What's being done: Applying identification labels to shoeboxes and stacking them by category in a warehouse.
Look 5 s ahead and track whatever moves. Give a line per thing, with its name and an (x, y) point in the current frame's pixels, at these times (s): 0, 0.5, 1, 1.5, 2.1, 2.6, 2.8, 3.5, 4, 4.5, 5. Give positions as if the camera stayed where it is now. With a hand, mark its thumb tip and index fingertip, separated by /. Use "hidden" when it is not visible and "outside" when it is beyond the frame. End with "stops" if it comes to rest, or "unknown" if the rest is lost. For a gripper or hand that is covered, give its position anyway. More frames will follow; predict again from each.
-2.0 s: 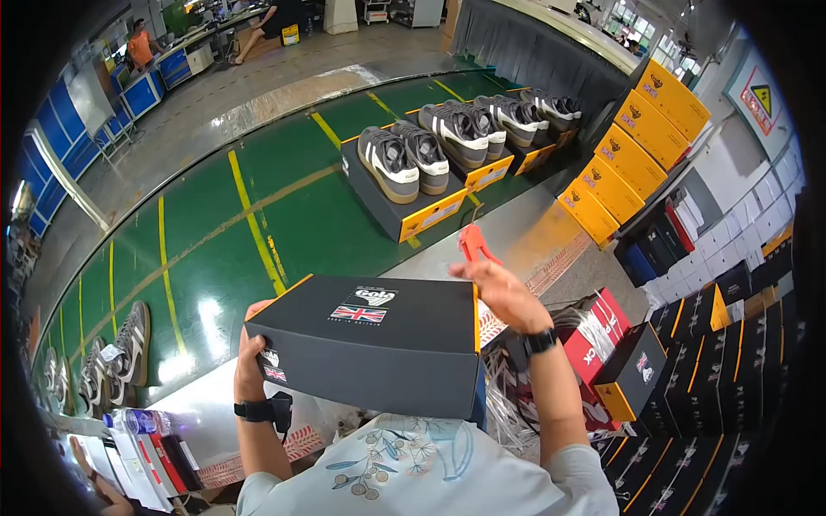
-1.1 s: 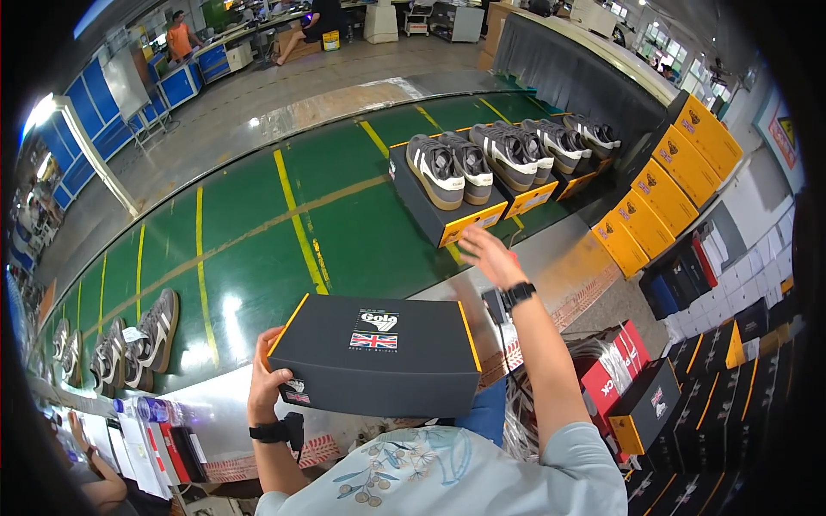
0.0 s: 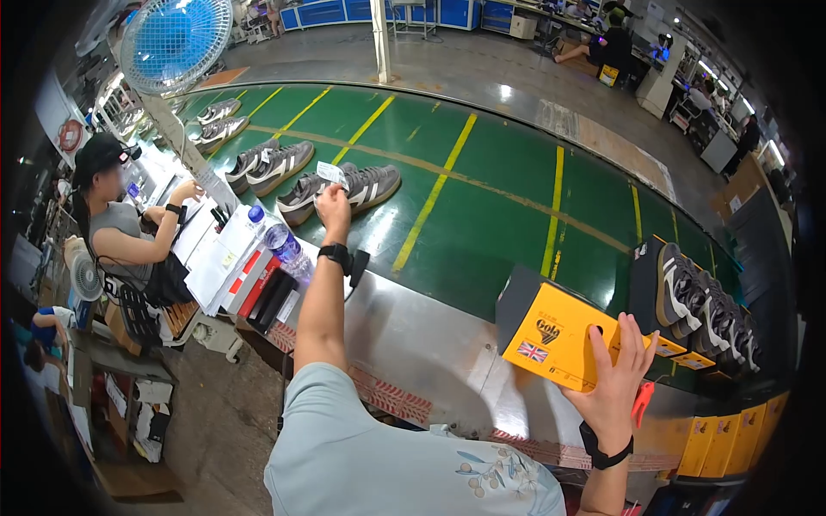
black and yellow shoebox: (568, 329) (570, 332) (559, 316) (561, 311) (564, 310) (570, 310) (572, 311) (591, 314) (590, 323) (560, 269) (561, 247)
white barcode label: (332, 173) (373, 166) (612, 312) (612, 334) (602, 342) (604, 340) (604, 339) (627, 344) (608, 343) (554, 324) (557, 303)
pair of grey sneakers: (342, 193) (342, 193) (342, 193) (342, 193) (342, 193) (342, 193) (342, 193) (342, 193) (342, 193) (342, 193) (382, 213)
left hand: (339, 188)/(339, 183) (365, 170)/(360, 161) (550, 287)/(540, 229) (544, 292)/(547, 286) (538, 313)/(553, 307) (545, 313)/(559, 306) (546, 315)/(562, 308) (563, 273)/(576, 259) (583, 309)/(594, 275) (494, 282)/(502, 267) (371, 234)/(353, 219)
right hand: (570, 376)/(597, 330) (570, 377)/(597, 328) (539, 348)/(587, 298) (596, 334)/(606, 335) (600, 346)/(611, 351) (605, 345)/(616, 348) (606, 346)/(617, 348) (555, 334)/(585, 298) (624, 365)/(648, 348) (565, 340)/(584, 313) (552, 309)/(564, 285)

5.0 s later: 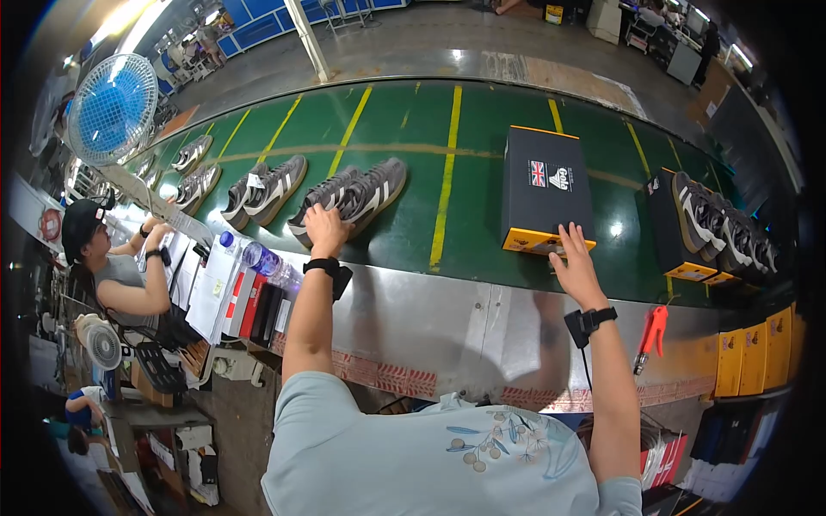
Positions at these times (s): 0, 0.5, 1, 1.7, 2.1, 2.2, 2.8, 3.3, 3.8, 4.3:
black and yellow shoebox: (547, 188) (562, 208) stops
white barcode label: (558, 248) (575, 251) stops
pair of grey sneakers: (351, 200) (367, 203) (479, 167) (662, 234) stops
left hand: (351, 224)/(330, 213) (384, 224)/(365, 220) (481, 164)/(451, 160) (576, 266)/(585, 265) (571, 304)/(578, 300) (571, 310)/(577, 304) (570, 318)/(573, 313) stops
right hand: (553, 256)/(560, 227) (561, 336)/(574, 311) (544, 335)/(566, 308) (537, 329)/(558, 306) (591, 325)/(583, 321) (587, 329)/(581, 325) (578, 328)/(579, 325) (570, 338)/(576, 329) (571, 340)/(576, 331) (572, 346)/(577, 338)

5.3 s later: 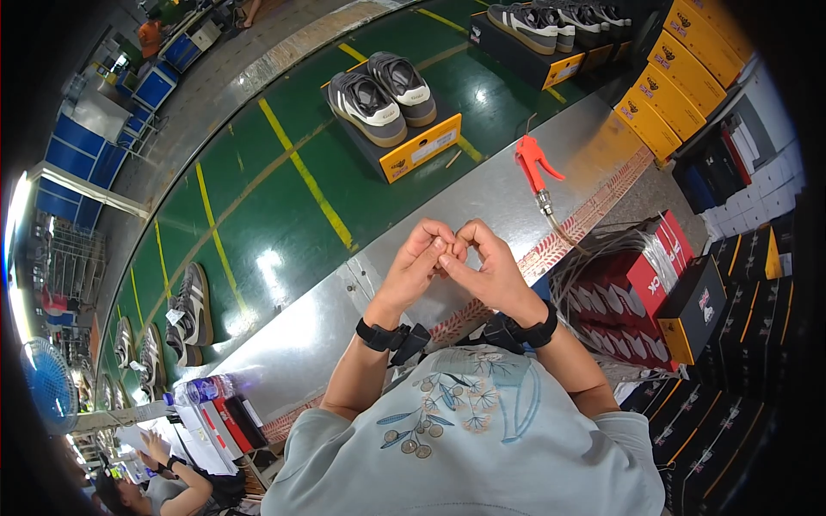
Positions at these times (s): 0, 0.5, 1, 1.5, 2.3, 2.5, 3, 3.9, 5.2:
black and yellow shoebox: (690, 310) (690, 310) (690, 310) (690, 305) (660, 230) (587, 278) (434, 308) (338, 319) (285, 263)
white barcode label: (174, 316) (174, 316) (174, 316) (174, 316) (174, 316) (174, 316) (174, 316) (174, 316) (254, 261)
left hand: (440, 237)/(450, 238) (440, 236)/(448, 236) (448, 264)/(453, 242) (461, 259)/(468, 223) (442, 213)/(443, 190) (349, 176)/(378, 169) (299, 281)/(311, 271) (248, 294)/(270, 279) (224, 277)/(215, 269)
right hand: (442, 260)/(455, 251) (455, 263)/(461, 251) (628, 275)/(631, 268) (668, 345)/(685, 336) (688, 297)/(696, 284) (632, 292)/(634, 271) (538, 301)/(531, 272) (406, 338)/(348, 280) (305, 284)/(268, 238)

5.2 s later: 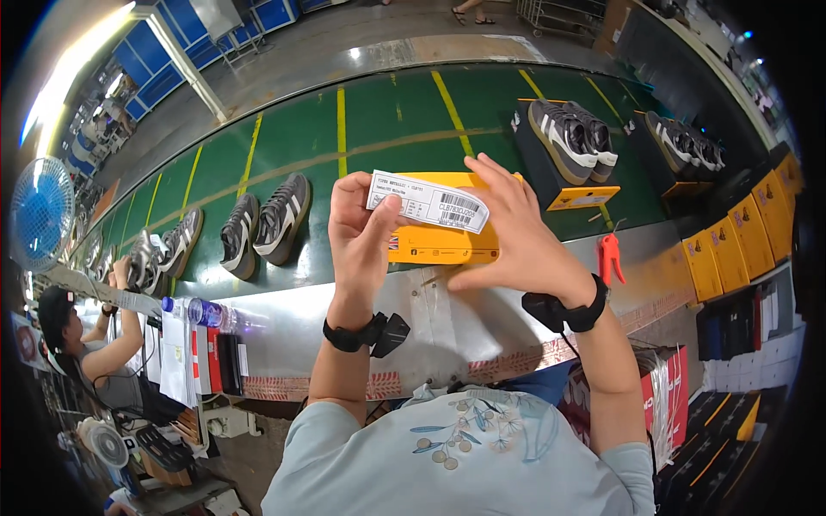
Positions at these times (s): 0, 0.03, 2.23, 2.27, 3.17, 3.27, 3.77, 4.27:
black and yellow shoebox: (445, 226) (447, 227) (466, 209) (467, 209) (464, 193) (449, 178) (446, 171) (446, 171)
white barcode label: (429, 203) (431, 204) (487, 218) (487, 217) (480, 223) (464, 226) stops
pair of grey sneakers: (266, 226) (266, 226) (266, 226) (266, 226) (266, 226) (266, 226) (291, 222) (329, 202)
left hand: (393, 196)/(381, 181) (393, 195)/(383, 181) (443, 205)/(432, 170) (441, 202)/(431, 167) (436, 222)/(432, 184) (412, 216)/(407, 188) (298, 251)/(281, 247) (339, 187)/(326, 196)
right hand: (461, 257)/(459, 191) (459, 254)/(462, 193) (530, 200)/(531, 184) (532, 196)/(531, 178) (519, 243)/(532, 205) (499, 246)/(512, 208) (543, 310)/(553, 282) (537, 326)/(554, 309)

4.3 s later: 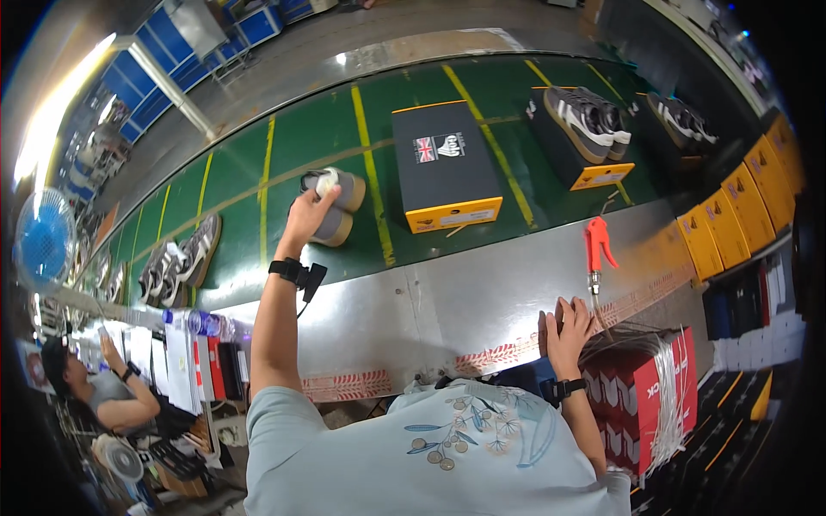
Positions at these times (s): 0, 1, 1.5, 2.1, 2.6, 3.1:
black and yellow shoebox: (445, 165) (455, 183) (456, 154) hidden hidden hidden
white barcode label: (466, 218) (474, 216) (477, 179) hidden hidden hidden
pair of grey sneakers: (328, 204) (474, 143) (474, 143) hidden hidden hidden
left hand: (338, 189)/(326, 199) (448, 211)/(408, 183) (438, 171)/(409, 148) (617, 321)/(629, 314) (621, 441)/(627, 434) (616, 474)/(621, 468)
right hand: (549, 319)/(565, 301) (545, 320)/(558, 309) (527, 298)/(545, 287) (597, 408)/(593, 405) outside outside

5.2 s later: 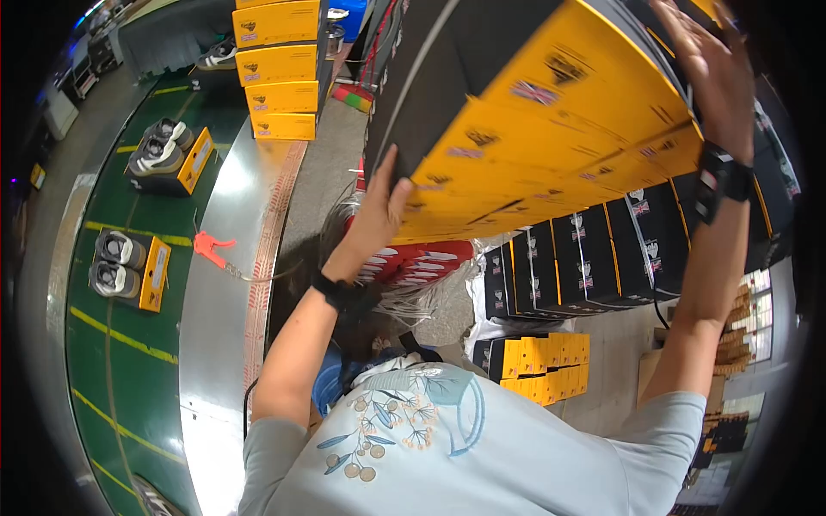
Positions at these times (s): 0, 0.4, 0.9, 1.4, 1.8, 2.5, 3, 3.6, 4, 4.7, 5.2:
bundle of black and yellow shoeboxes: (542, 135) (484, 138) (491, 137) (483, 128) (482, 149) stops
black and yellow shoebox: hidden (442, 141) (455, 126) (446, 121) (425, 125) (213, 344) (214, 384) (216, 399) (222, 404) (216, 404) (209, 412)
white plastic strap: (416, 71) (453, 54) (504, 36) (554, 24) (554, 24) (527, 21) (618, 116) (452, 306) (355, 306) (392, 313) hidden
left hand: (428, 196)/(410, 155) (372, 160)/(380, 159) (380, 147)/(392, 155) (396, 80)/(370, 83) (388, 76)/(358, 82) (192, 418)/(194, 398) (236, 417)/(241, 422) (181, 409)/(167, 412) (174, 390)/(162, 391) (168, 388)/(162, 384) (160, 392)/(156, 391)

